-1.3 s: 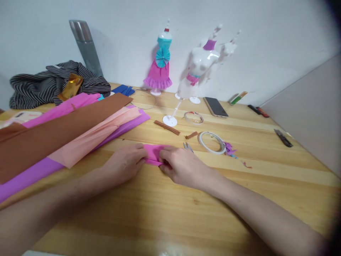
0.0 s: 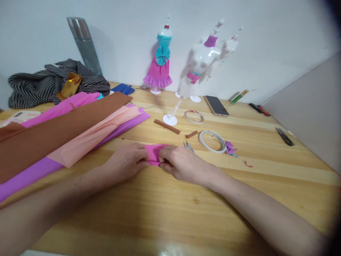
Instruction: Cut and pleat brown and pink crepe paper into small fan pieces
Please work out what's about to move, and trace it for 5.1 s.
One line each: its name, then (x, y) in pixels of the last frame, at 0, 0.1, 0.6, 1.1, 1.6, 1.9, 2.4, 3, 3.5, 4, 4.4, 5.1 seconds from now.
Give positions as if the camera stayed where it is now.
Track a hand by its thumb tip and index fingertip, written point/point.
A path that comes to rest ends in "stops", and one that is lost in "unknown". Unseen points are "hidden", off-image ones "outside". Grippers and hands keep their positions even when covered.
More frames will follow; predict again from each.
small pink crepe paper piece: (153, 154) (154, 154) (156, 156) (161, 160) (158, 157) (157, 156) (155, 153) stops
left hand: (147, 161)/(143, 165) (147, 161)/(143, 165) (147, 161)/(144, 165) (148, 160)/(143, 166) (147, 158)/(143, 164) (145, 155)/(142, 162) (148, 158)/(144, 163) (148, 158)/(143, 163) (147, 158)/(143, 163) (145, 155)/(143, 161) stops
right hand: (163, 163)/(163, 165) (164, 163)/(164, 165) (167, 169)/(170, 170) (176, 152)/(175, 158) (174, 163)/(174, 167) (171, 158)/(172, 165) (163, 165)/(164, 159) (164, 158)/(165, 161) (164, 158)/(167, 161) (166, 159)/(169, 161) (167, 160)/(169, 159) (166, 156)/(163, 157)

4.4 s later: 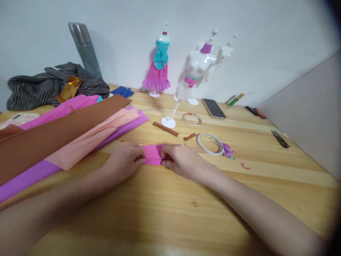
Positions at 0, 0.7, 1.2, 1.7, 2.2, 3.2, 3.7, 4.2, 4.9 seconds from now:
left hand: (143, 157)/(141, 162) (142, 156)/(140, 162) (141, 154)/(139, 159) (142, 154)/(140, 159) (142, 155)/(141, 159) (141, 152)/(140, 156) (141, 152)/(141, 156) (140, 152)/(140, 155) (138, 147)/(142, 147)
right hand: (165, 162)/(167, 161) (164, 159)/(162, 159) (164, 159)/(162, 161) (166, 158)/(166, 158) (167, 158)/(164, 160) (167, 155)/(167, 159) (167, 155)/(164, 156) (166, 155)/(166, 157) (163, 149)/(159, 148)

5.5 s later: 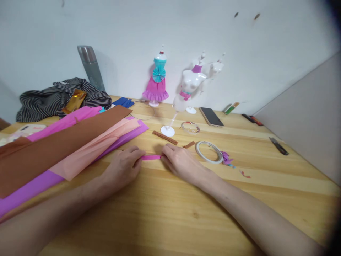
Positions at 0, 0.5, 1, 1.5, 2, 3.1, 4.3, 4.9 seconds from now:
small pink crepe paper piece: (151, 157) (155, 166) (157, 173) (157, 168) (158, 164) (155, 156) (162, 141) (160, 139)
blue thread snips: hidden (200, 184) (200, 184) (200, 184) (200, 184) (200, 184) (179, 163) (177, 136)
left hand: (141, 158)/(147, 157) (150, 166)/(141, 174) (149, 171)/(145, 177) (152, 168)/(147, 175) (152, 164)/(149, 171) (140, 159)/(145, 149) (167, 142)/(160, 152) (166, 139)/(164, 144)
right hand: (163, 156)/(163, 158) (161, 166)/(160, 166) (158, 178)/(155, 167) (156, 173)/(153, 173) (160, 167)/(166, 172) (167, 155)/(172, 162) (184, 165)/(179, 163) (179, 138)/(176, 143)

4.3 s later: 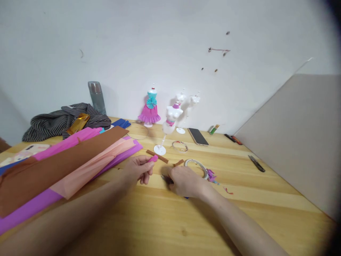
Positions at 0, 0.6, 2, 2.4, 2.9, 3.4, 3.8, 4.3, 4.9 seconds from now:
blue thread snips: (168, 180) (163, 156) (156, 165) (155, 166) (155, 164) (155, 165) (156, 165) (165, 163) (161, 174)
left hand: (157, 161)/(152, 170) (156, 158)/(155, 163) (153, 161)/(152, 168) (153, 161)/(152, 168) (153, 162)/(150, 171) (154, 163)/(148, 173) (154, 162)/(148, 173) (148, 157)/(151, 162) (146, 155)/(154, 160)
right hand: (174, 183)/(170, 181) (167, 157)/(165, 162) (156, 166)/(158, 173) (155, 166)/(157, 172) (155, 165)/(157, 172) (155, 165)/(160, 173) (156, 164)/(160, 174) (156, 165)/(157, 164) (152, 175)/(150, 166)

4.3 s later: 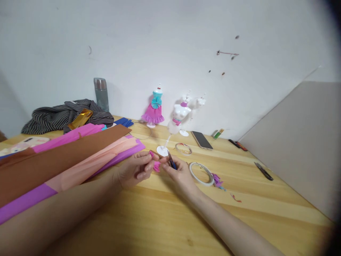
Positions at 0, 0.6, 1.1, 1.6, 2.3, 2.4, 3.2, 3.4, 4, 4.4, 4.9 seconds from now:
small pink crepe paper piece: (155, 161) (152, 161) (151, 164) (157, 177) (158, 177) (158, 177) (162, 167) (162, 167) (161, 162) (154, 154) (154, 154)
blue thread snips: (172, 162) (168, 173) (177, 159) (169, 166) (171, 165) (171, 164) (182, 163) (181, 164) (186, 159) (165, 158) (162, 160)
left hand: (153, 154)/(155, 160) (152, 152)/(159, 158) (149, 157)/(160, 166) (161, 211)/(170, 202) (164, 225)/(152, 209) (164, 226)/(154, 208) (173, 178)/(169, 159) (172, 173)/(166, 158) (167, 164)/(164, 170) (157, 154)/(152, 165) (157, 153)/(152, 164)
right hand: (161, 164)/(162, 164) (157, 175)/(155, 165) (167, 157)/(165, 166) (160, 173)/(161, 167) (158, 174)/(161, 165) (158, 173)/(162, 165) (164, 163)/(169, 152) (163, 166)/(167, 154) (168, 159)/(170, 151) (166, 158)/(161, 166) (161, 162)/(165, 174)

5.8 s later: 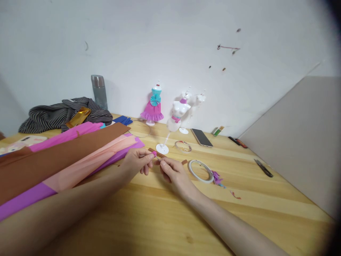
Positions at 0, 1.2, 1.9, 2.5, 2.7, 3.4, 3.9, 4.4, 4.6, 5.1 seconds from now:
small pink crepe paper piece: (154, 154) (157, 155) (137, 139) (136, 138) (137, 138) (140, 141) (140, 144) (138, 147) (138, 145) (160, 148)
blue thread snips: (160, 160) (162, 164) (157, 177) (162, 179) stops
pleated brown crepe paper strip: (159, 154) (159, 154) (159, 154) (159, 154) (159, 154) (159, 154) (155, 149) (155, 149) (157, 145) (164, 136)
left hand: (157, 154)/(152, 164) (157, 157)/(153, 166) (137, 129)/(137, 134) (137, 128)/(136, 135) (136, 127)/(136, 134) (138, 130)/(139, 133) (138, 131)/(139, 137) (140, 139)/(139, 142) (141, 141)/(140, 144) (161, 137)/(163, 140)
right hand: (158, 160)/(165, 175) (161, 159)/(159, 170) (155, 180)/(153, 174) (152, 172)/(153, 177) (163, 161)/(163, 168) (213, 154)/(216, 160) (163, 158)/(162, 156) (163, 160)/(163, 161) (161, 157)/(163, 160) (162, 152)/(167, 155)

